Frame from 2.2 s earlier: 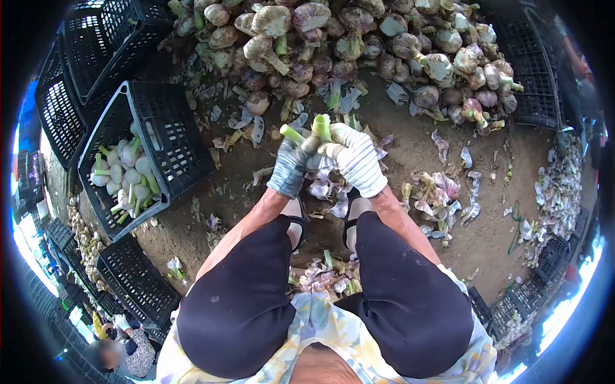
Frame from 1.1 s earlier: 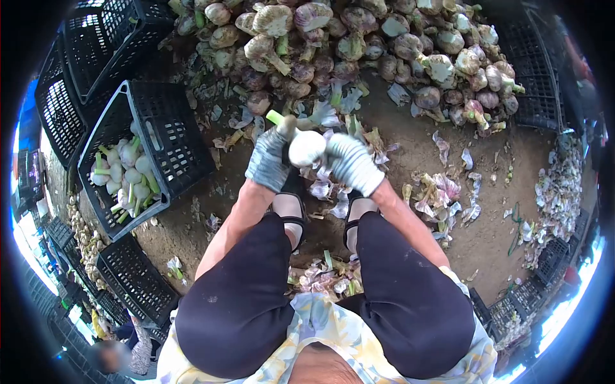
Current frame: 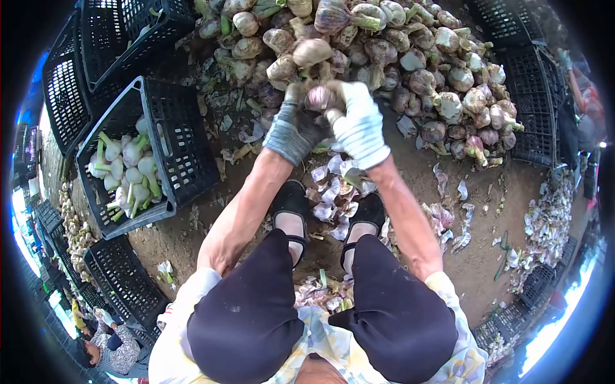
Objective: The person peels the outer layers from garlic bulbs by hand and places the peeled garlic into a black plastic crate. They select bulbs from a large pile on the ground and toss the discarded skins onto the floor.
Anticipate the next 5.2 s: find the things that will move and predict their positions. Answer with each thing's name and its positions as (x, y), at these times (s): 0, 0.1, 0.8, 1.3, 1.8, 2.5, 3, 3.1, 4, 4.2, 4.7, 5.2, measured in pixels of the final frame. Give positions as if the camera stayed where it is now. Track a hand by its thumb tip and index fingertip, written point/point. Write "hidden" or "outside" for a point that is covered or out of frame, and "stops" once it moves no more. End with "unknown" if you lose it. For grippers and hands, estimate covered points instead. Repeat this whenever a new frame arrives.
purple-streaked garlic bulb: (320, 98) (320, 116) (333, 160) (313, 157) (309, 163) (333, 163) (306, 166) (317, 159) (333, 169) (322, 175) (339, 172) (317, 165)
left hand: (293, 86)/(320, 89) (298, 95)/(320, 99) (327, 145)/(328, 136) (301, 135)/(312, 140) (293, 132)/(304, 140) (334, 151)/(333, 140) (294, 134)/(313, 147) (305, 133)/(317, 135) (346, 167)/(337, 156) (314, 158)/(335, 148) (354, 167)/(344, 154) (296, 141)/(314, 143)
right hand: (331, 111)/(332, 88) (325, 131)/(330, 105) (354, 155)/(348, 145) (337, 160)/(331, 148) (337, 182)/(337, 174) (351, 180)/(343, 170) (375, 184)/(375, 170) (367, 182)/(368, 154) (344, 170)/(343, 156) (350, 176)/(344, 161) (346, 181)/(351, 173) (344, 199)/(336, 186)

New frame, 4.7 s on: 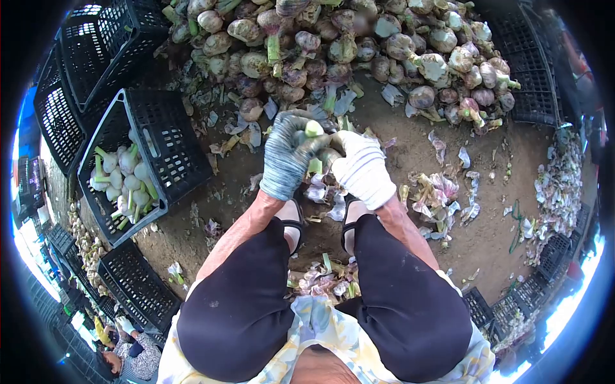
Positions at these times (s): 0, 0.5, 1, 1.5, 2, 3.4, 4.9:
purple-streaked garlic bulb: (315, 146) (290, 142) hidden hidden hidden hidden hidden
pinkish garlic bulb: (311, 132) (311, 132) (311, 132) (297, 133) (307, 143) (310, 138) (305, 147)
left hand: (326, 137)/(315, 126) (263, 119)/(283, 120) (90, 164)/(86, 159) (290, 138)/(298, 116) (304, 142)/(304, 126) (296, 121)/(298, 115) (294, 132)/(300, 124)
right hand: (325, 155)/(331, 146) (331, 176)/(322, 164) (329, 144)/(330, 124) (313, 112)/(306, 108) (316, 124)/(313, 119) (325, 146)/(328, 136) (340, 144)/(342, 131)

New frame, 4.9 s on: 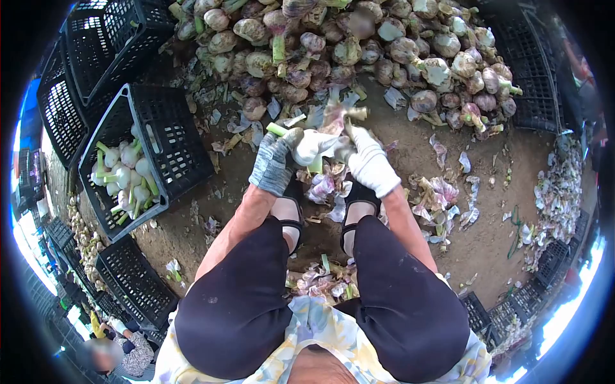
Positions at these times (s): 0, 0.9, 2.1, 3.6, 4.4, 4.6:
pinkish garlic bulb: (307, 147) (130, 162) hidden hidden hidden hidden
large garlic bulb with green stem: hidden hidden (313, 137) (315, 172) (300, 148) (300, 131)
left hand: (297, 132)/(303, 124) (114, 147)/(130, 137) (300, 130)/(301, 119) (306, 153)/(325, 153) (274, 125)/(298, 127) (273, 116)/(290, 117)
right hand: (343, 145)/(344, 132) (333, 95)/(350, 78) (325, 132)/(320, 125) (314, 161)/(307, 148) (330, 152)/(325, 144) (327, 181)/(310, 175)

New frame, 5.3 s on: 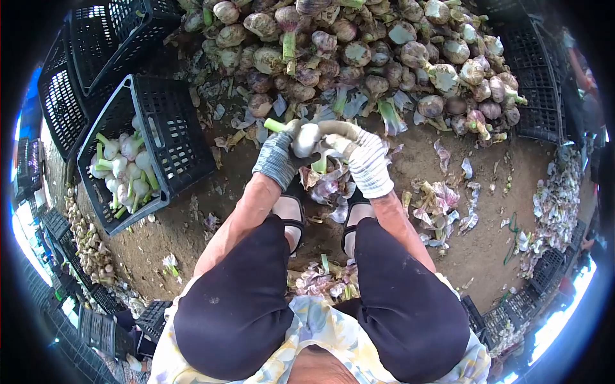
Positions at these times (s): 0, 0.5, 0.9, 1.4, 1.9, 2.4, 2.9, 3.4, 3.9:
large garlic bulb with green stem: (307, 139) (308, 139) (309, 136) (305, 139) (308, 134) (297, 136) (270, 135) (121, 165) hidden
small garlic bulb with green stem: hidden hidden hidden hidden hidden hidden hidden (282, 133) (304, 132)
left hand: (293, 121)/(302, 124) (301, 126)/(300, 115) (287, 121)/(298, 116) (285, 119)/(301, 123) (312, 129)/(298, 119) (270, 119)/(289, 118) (237, 106)/(257, 108) (233, 118)/(237, 115) (314, 138)/(302, 117)
right hand: (335, 139)/(330, 126) (326, 133)/(323, 130) (338, 127)/(327, 129) (324, 133)/(326, 127) (320, 151)/(323, 148) (351, 158)/(345, 130) (306, 178)/(316, 162) (276, 134)/(281, 127) (316, 119)/(314, 114)

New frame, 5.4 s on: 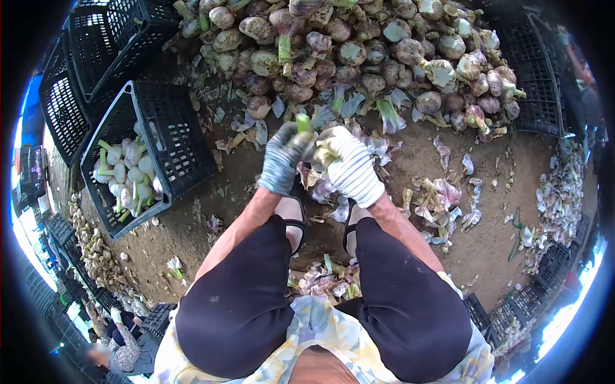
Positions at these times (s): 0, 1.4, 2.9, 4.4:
small garlic bulb with green stem: (309, 147) (299, 140) (291, 136) (146, 190)
garlic bulb with long pale stem: (373, 84) (373, 84) (373, 84) (320, 135)
left hand: (306, 131)/(308, 126) (278, 127)/(298, 120) (265, 105)/(284, 120) (331, 145)/(321, 119)
right hand: (327, 149)/(323, 143) (328, 141)/(317, 136) (303, 177)/(305, 170) (336, 123)/(330, 120)

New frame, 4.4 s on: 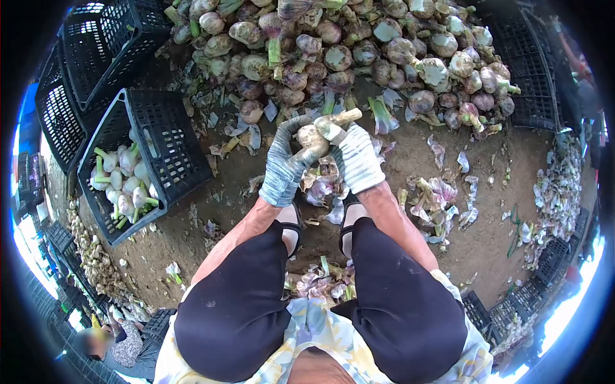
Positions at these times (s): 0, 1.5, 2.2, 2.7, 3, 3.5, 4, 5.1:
garlic bulb with long pale stem: (312, 138) (319, 161) (305, 155) (313, 152) (311, 163) (300, 155) (298, 154) (301, 162)
left hand: (322, 148)/(311, 122) (311, 156)/(316, 139) (283, 130)/(304, 137) (307, 133)/(301, 130) (311, 142)/(312, 142) (284, 137)/(294, 134) (293, 141)/(292, 133) (282, 136)/(295, 137)
right hand: (326, 126)/(320, 123) (334, 147)/(329, 139) (331, 151)/(324, 145) (327, 142)/(330, 137) (345, 125)/(349, 121) (320, 158)/(317, 138) (321, 150)/(314, 144) (322, 168)/(314, 156)

